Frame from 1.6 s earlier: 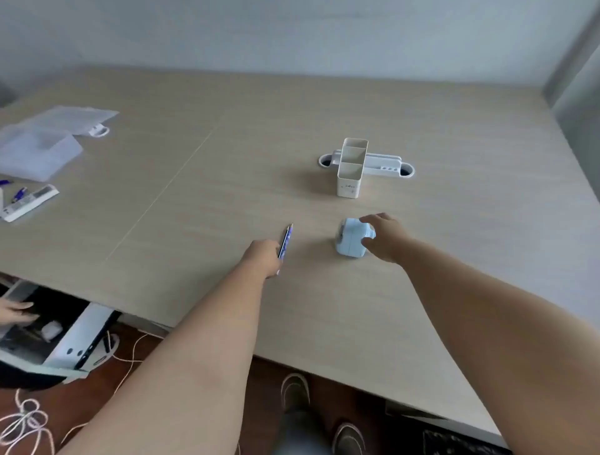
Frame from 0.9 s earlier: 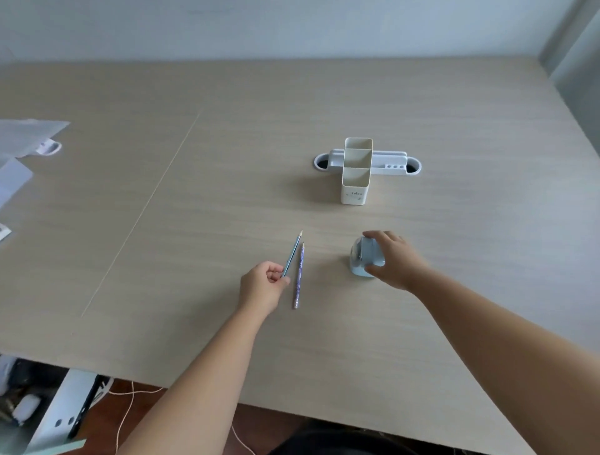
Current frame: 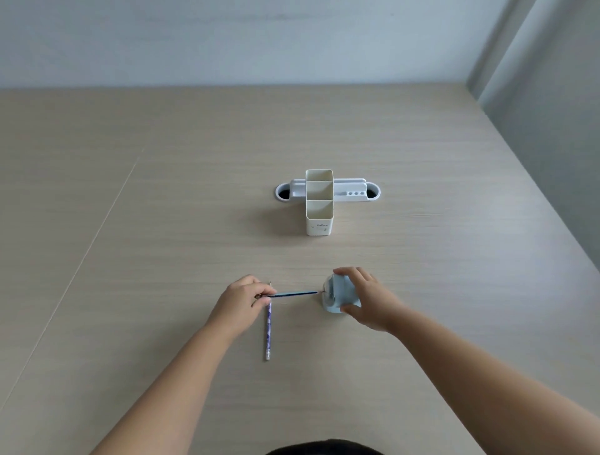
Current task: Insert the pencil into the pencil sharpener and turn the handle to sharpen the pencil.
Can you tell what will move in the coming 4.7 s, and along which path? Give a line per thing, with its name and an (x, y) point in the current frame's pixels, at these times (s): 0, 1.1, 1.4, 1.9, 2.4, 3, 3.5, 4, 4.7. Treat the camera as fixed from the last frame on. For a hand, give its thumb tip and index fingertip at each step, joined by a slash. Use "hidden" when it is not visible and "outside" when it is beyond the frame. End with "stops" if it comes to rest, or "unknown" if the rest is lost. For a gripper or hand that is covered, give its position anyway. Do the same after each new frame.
blue striped pencil: (286, 295) (305, 288) (304, 283) stops
left hand: (267, 298)/(275, 293) (296, 291)/(303, 287) (306, 306)/(302, 263) (353, 313)/(343, 277) (355, 313)/(338, 279) (353, 315)/(340, 279) stops
right hand: (342, 307)/(336, 270) (342, 310)/(335, 272) (373, 289)/(376, 263) (378, 288)/(386, 299) (381, 306)/(375, 299) (377, 297)/(374, 297) (376, 277)/(372, 286) (381, 273)/(378, 286) (380, 318)/(381, 330)

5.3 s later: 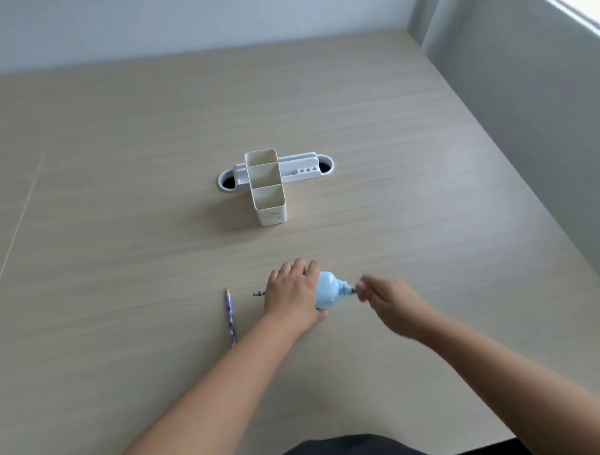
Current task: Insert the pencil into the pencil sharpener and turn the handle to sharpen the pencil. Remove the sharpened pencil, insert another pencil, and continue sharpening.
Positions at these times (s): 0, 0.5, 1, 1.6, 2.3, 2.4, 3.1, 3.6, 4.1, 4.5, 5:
blue striped pencil: (260, 294) (260, 294) (260, 294) (260, 294) (290, 297) (291, 301) (188, 316) (201, 316) (200, 325) stops
purple patterned pencil: (231, 320) (231, 320) (231, 320) (231, 320) (231, 320) (231, 320) (231, 320) (231, 320) (231, 320) (238, 317) (241, 307)
left hand: (325, 309)/(312, 272) (325, 310)/(312, 273) (324, 311)/(313, 273) (327, 310)/(311, 270) (294, 295)/(288, 287) (295, 298)/(287, 292) (191, 323)/(195, 332) (210, 324)/(195, 311) (224, 327)/(213, 319) (235, 324)/(230, 329) (229, 304)/(227, 306)
right hand: (359, 286)/(365, 303) (357, 293)/(366, 314) (358, 300)/(363, 318) (352, 305)/(350, 300) (311, 311)/(306, 267) stops

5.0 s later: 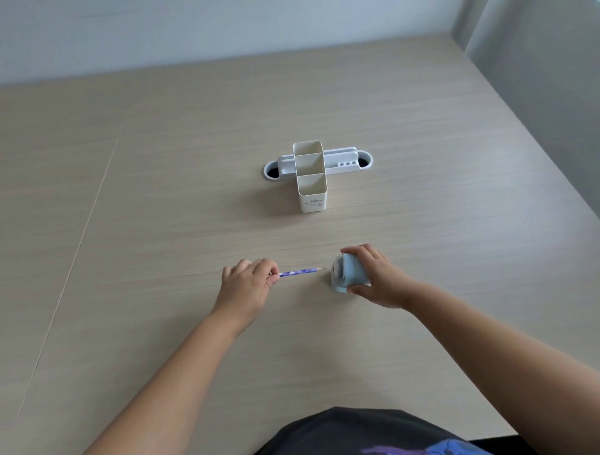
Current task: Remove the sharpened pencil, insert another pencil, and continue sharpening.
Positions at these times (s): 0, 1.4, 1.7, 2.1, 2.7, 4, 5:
purple patterned pencil: (289, 273) (323, 267) stops
left hand: (274, 275)/(272, 277) (321, 278)/(313, 257) (364, 297)/(354, 249) (361, 291)/(353, 260) (360, 293)/(354, 259) stops
right hand: (347, 289)/(344, 250) (381, 266)/(385, 243) (401, 284)/(391, 298) (391, 249)/(393, 266) (393, 248)/(398, 265) (394, 257)/(398, 273) (387, 246)/(389, 259)

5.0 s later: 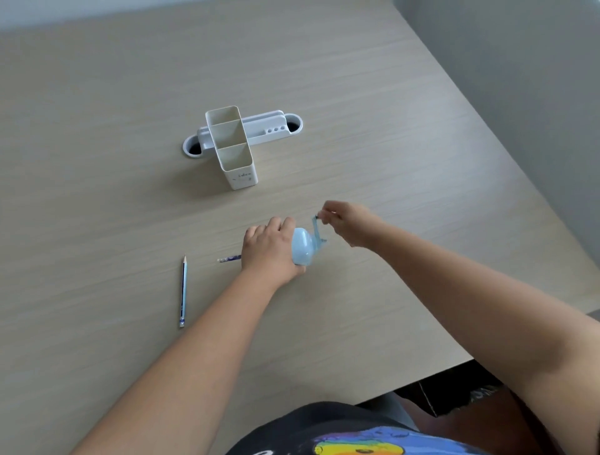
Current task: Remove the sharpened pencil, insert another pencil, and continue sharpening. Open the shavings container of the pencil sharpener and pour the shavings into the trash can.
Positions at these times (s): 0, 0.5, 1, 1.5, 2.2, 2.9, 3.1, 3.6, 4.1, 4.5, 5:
purple patterned pencil: (232, 258) (232, 258) (232, 258) (232, 258) (258, 260) (185, 280) (181, 287) (182, 287) (197, 286) (195, 280) (195, 280)
left hand: (305, 266)/(290, 230) (304, 265)/(291, 230) (301, 264)/(288, 231) (276, 264)/(265, 229) (267, 258)/(260, 256) (191, 290)/(197, 298) (193, 294)/(190, 288) (193, 297)/(186, 291) (202, 287)/(194, 284) (253, 269)/(236, 242) (296, 266)/(298, 229)
right hand: (322, 213)/(325, 226) (324, 214)/(327, 227) (327, 258)/(339, 265) (339, 243)/(348, 237) (294, 263)/(279, 227) (294, 263)/(278, 227) (294, 263)/(278, 228) (294, 264)/(280, 227) (294, 264)/(281, 228) (294, 269)/(280, 220) (315, 272)/(312, 258)

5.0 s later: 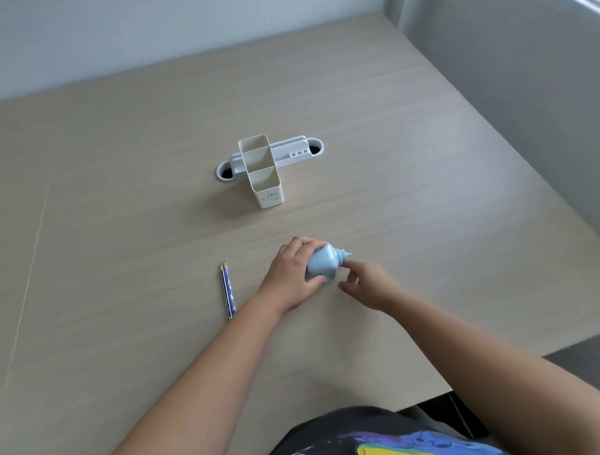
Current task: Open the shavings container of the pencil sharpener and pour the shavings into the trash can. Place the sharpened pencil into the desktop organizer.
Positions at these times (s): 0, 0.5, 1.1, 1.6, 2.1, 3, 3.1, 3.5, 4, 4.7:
light blue crank pencil sharpener: (321, 263) (320, 263) (330, 255) (309, 263) (309, 263) (309, 263) (309, 263) (309, 263) (309, 263) (318, 262)
translucent blue shavings drawer: hidden hidden (422, 273) outside outside (579, 401) (575, 398) (561, 387) outside (354, 274)
left hand: (324, 277)/(324, 243) (323, 277)/(322, 243) (354, 278)/(354, 250) (488, 355)/(495, 331) (511, 370)/(509, 339) (509, 370)/(512, 339) (508, 371)/(512, 340) (507, 371)/(511, 340) (481, 328)/(472, 306) (321, 274)/(325, 249)
right hand: (341, 283)/(337, 271) (336, 284)/(327, 255) (429, 295)/(439, 267) outside outside (572, 393)/(560, 390) (577, 397)/(565, 392) (562, 401)/(570, 389) outside (367, 291)/(364, 262)

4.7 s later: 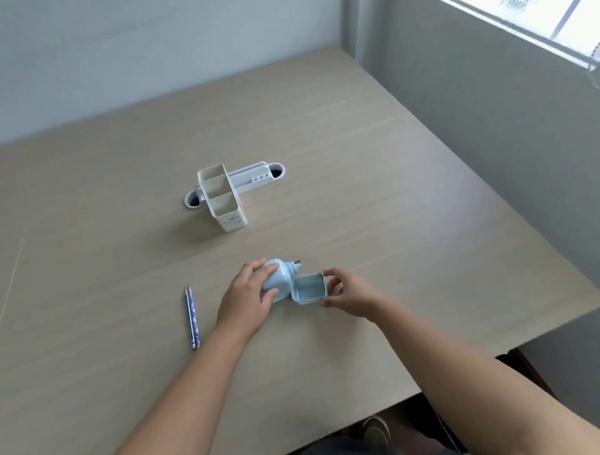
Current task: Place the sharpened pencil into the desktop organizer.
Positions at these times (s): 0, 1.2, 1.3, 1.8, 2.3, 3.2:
blue striped pencil: (189, 319) (189, 319) (189, 319) (177, 322) (164, 291) (208, 208)
purple patterned pencil: (194, 318) (194, 318) (194, 318) (194, 320) (192, 265) (211, 205)
left hand: (273, 291)/(276, 266) (184, 309)/(185, 306) (179, 322)/(177, 324) (184, 325)/(174, 325) (165, 291)/(153, 280) (211, 207)/(211, 208)
right hand: (322, 304)/(320, 276) (293, 318)/(285, 326) (267, 332)/(258, 342) (191, 313)/(201, 313) (191, 264)/(192, 261) (216, 201)/(211, 200)

